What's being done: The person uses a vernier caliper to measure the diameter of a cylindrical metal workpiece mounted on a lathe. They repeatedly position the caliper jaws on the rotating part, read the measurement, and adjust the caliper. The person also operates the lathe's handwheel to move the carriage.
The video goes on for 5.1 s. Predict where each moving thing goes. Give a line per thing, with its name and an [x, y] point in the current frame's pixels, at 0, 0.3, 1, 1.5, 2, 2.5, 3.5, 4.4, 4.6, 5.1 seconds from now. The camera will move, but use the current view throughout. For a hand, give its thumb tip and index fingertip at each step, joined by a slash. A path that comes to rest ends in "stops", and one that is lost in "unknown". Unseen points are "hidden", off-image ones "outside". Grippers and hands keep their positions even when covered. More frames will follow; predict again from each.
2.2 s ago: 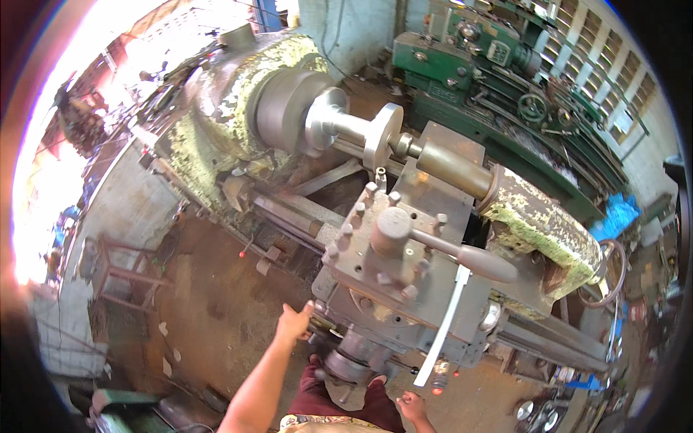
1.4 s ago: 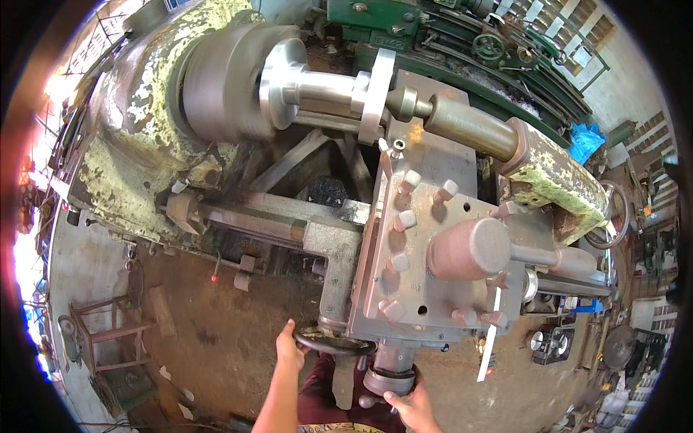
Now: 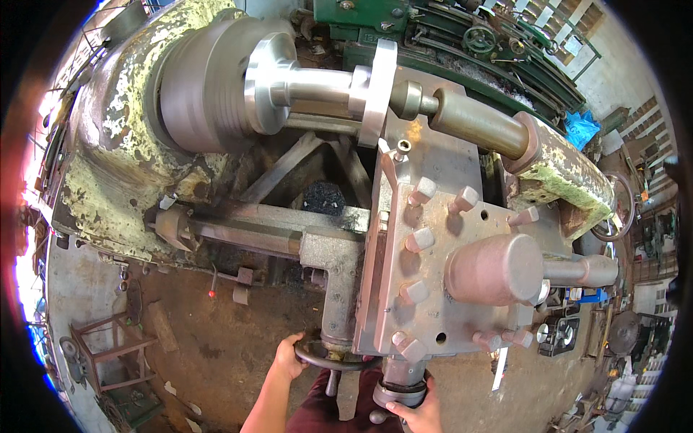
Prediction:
left hand: [302, 336]/[308, 336] [301, 354]/[292, 344] [385, 399]/[390, 370] [392, 400]/[396, 370] [393, 397]/[397, 373] [391, 398]/[395, 374] [390, 399]/[394, 373] [312, 343]/[306, 347] [309, 346]/[304, 348] [305, 343]/[302, 343]
right hand: [386, 405]/[414, 373] [387, 403]/[416, 370] [389, 401]/[417, 363] [455, 375]/[450, 361] [463, 387]/[456, 365] [468, 396]/[462, 374] [458, 372]/[457, 364] [452, 333]/[449, 334] [455, 332]/[455, 332] [451, 325]/[449, 325]

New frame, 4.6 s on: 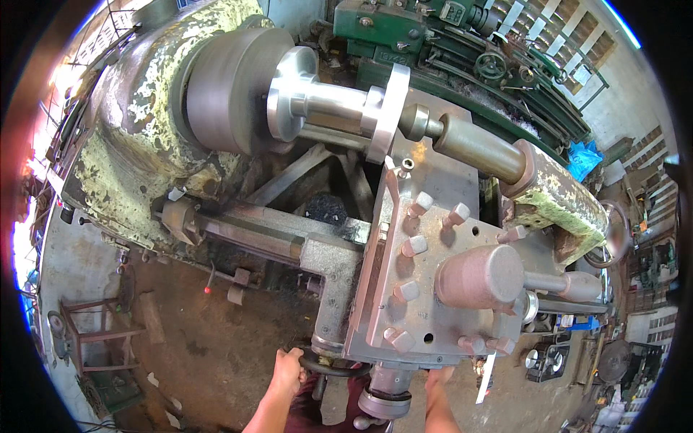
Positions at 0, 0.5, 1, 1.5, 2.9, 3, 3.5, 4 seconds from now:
left hand: [298, 350]/[293, 352] [295, 347]/[291, 347] [297, 343]/[281, 342] [320, 352]/[283, 344] [299, 353]/[279, 341] [288, 360]/[281, 353] [291, 421]/[288, 421] [299, 420]/[295, 419]
right hand: [444, 350]/[443, 350] [440, 343]/[438, 343] [441, 347]/[435, 348] [491, 360]/[485, 364] [492, 348]/[486, 357] [491, 347]/[486, 356] [484, 341]/[483, 346] [484, 337]/[483, 340]

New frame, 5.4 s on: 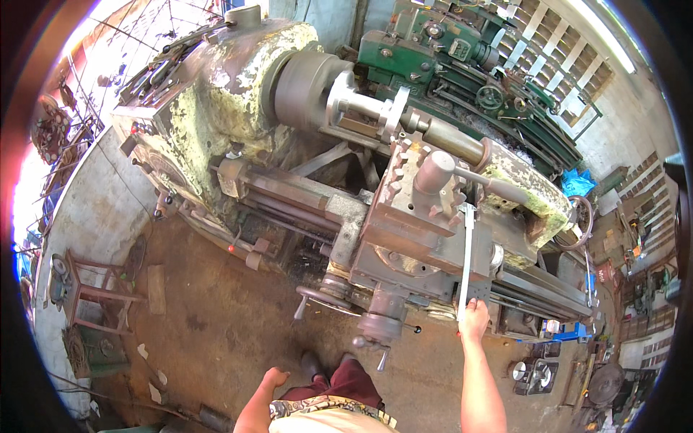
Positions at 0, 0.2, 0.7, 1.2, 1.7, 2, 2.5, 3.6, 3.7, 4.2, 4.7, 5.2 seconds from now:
left hand: [289, 373]/[282, 375] [289, 370]/[282, 374] [289, 373]/[281, 381] [290, 374]/[282, 376] [290, 375]/[281, 379] [290, 375]/[281, 380] [290, 375]/[281, 381] [286, 376]/[279, 382] [286, 375]/[280, 386] [286, 381]/[281, 388] stops

